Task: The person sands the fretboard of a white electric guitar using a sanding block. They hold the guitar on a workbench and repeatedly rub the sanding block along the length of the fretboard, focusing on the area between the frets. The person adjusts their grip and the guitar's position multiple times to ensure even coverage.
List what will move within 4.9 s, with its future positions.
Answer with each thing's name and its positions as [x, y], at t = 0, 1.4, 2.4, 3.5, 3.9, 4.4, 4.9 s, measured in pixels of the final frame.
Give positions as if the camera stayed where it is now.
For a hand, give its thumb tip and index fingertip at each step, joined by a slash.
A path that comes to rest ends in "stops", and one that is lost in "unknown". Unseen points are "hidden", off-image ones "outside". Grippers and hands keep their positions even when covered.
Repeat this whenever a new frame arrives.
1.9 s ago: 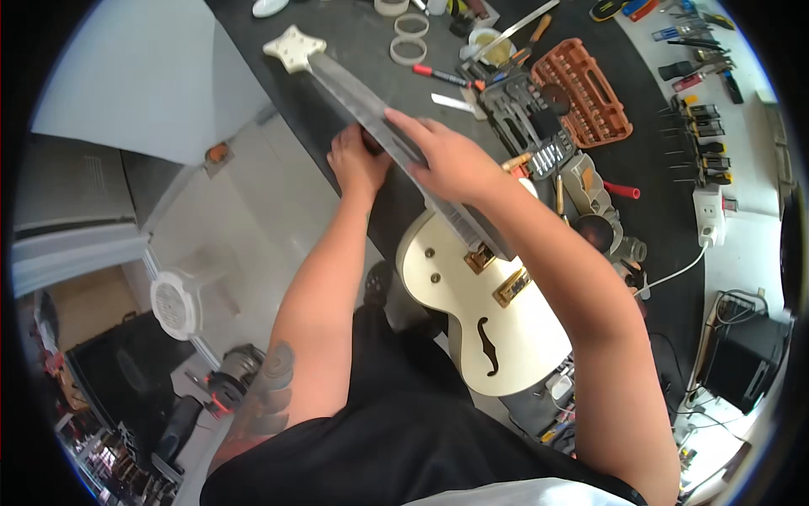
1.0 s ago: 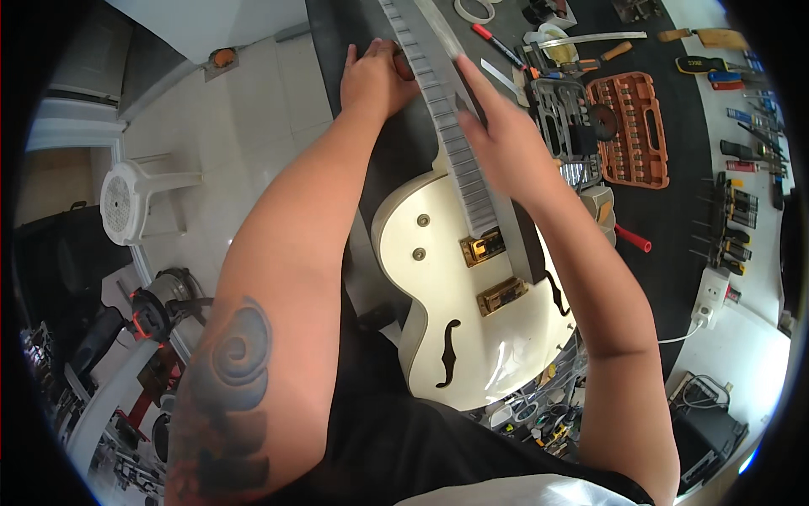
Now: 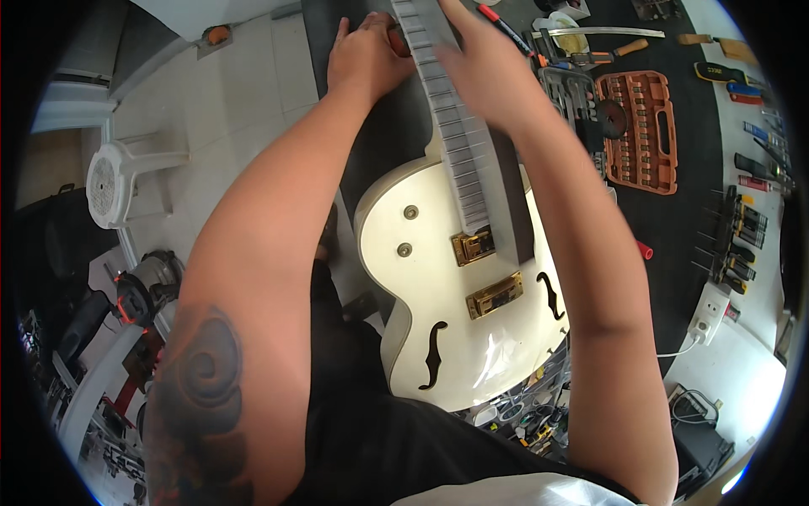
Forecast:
long metal sanding beam: [463, 70] [473, 64] [472, 83] [465, 139] [465, 157] [459, 132] [465, 110]
left hand: [424, 55]/[395, 42] [418, 50]/[392, 23] [420, 51]/[395, 34] [409, 50]/[384, 32] [402, 53]/[383, 38] [409, 49]/[381, 30] [411, 46]/[387, 33]
right hand: [453, 59]/outside [456, 52]/outside [455, 68]/[454, 1] [458, 147]/[447, 68] [460, 164]/[451, 86] [458, 146]/[450, 71] [460, 114]/[453, 41]

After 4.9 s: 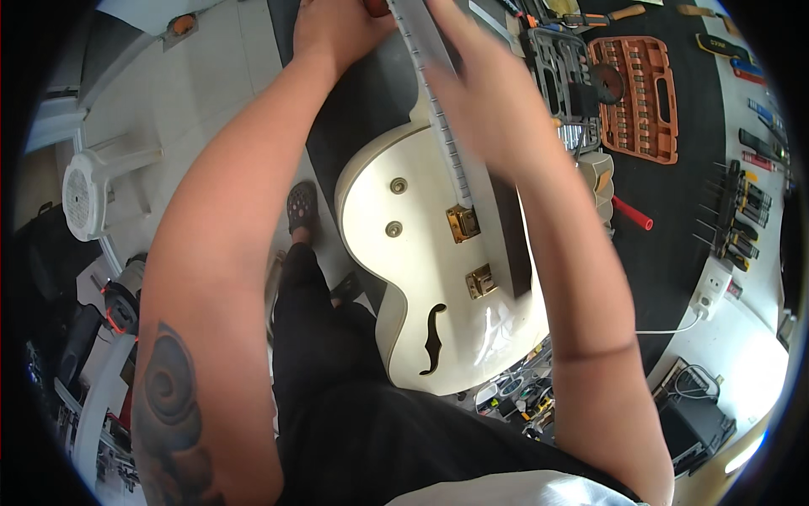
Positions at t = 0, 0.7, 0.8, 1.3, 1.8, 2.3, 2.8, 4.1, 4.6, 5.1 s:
long metal sanding beam: [453, 70] [465, 70] [483, 124] [484, 107] [478, 62] [481, 37] [477, 29] [505, 51] [467, 36] [522, 77]
left hand: [386, 7]/outside [389, 10]/outside [378, 12]/outside [380, 14]/outside [388, 9]/outside [394, 8]/outside [395, 11]/outside [366, 12]/outside [381, 26]/outside [342, 31]/outside
right hand: [446, 74]/outside [460, 78]/[454, 1] [472, 140]/[468, 56] [480, 125]/[474, 40] [477, 82]/[469, 1] [460, 29]/outside [464, 24]/outside [509, 105]/[512, 15] [463, 101]/[471, 6] [553, 243]/[608, 178]

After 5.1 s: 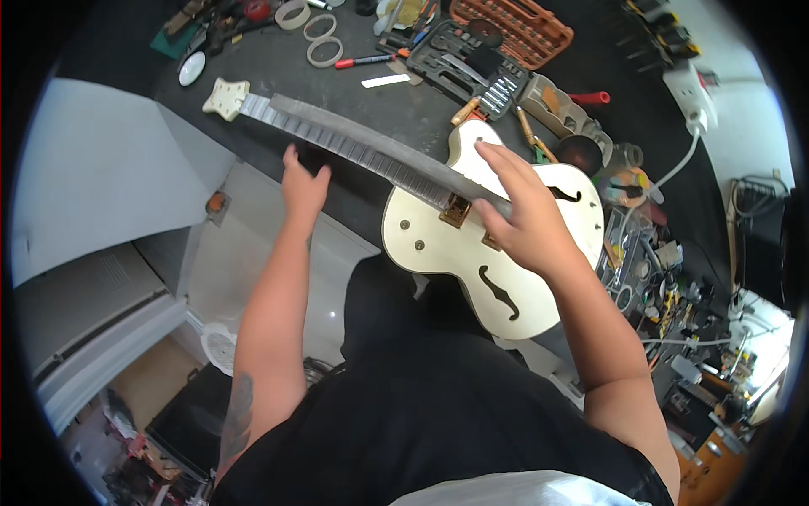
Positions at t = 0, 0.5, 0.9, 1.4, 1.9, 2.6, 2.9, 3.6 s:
long metal sanding beam: [398, 152] [406, 153] [393, 149] [382, 145] [388, 143] [411, 146] [410, 143] [335, 121]
left hand: [330, 162]/[300, 143] [420, 174]/[467, 151] [392, 161]/[450, 156] [391, 153]/[446, 155] [382, 147]/[433, 155] [412, 149]/[462, 157] [406, 147]/[457, 155] [355, 127]/[403, 135]
right hand: [489, 205]/[487, 145] [548, 267]/[579, 256] [526, 250]/[555, 250] [541, 247]/[568, 259] [552, 256]/[572, 273] unknown

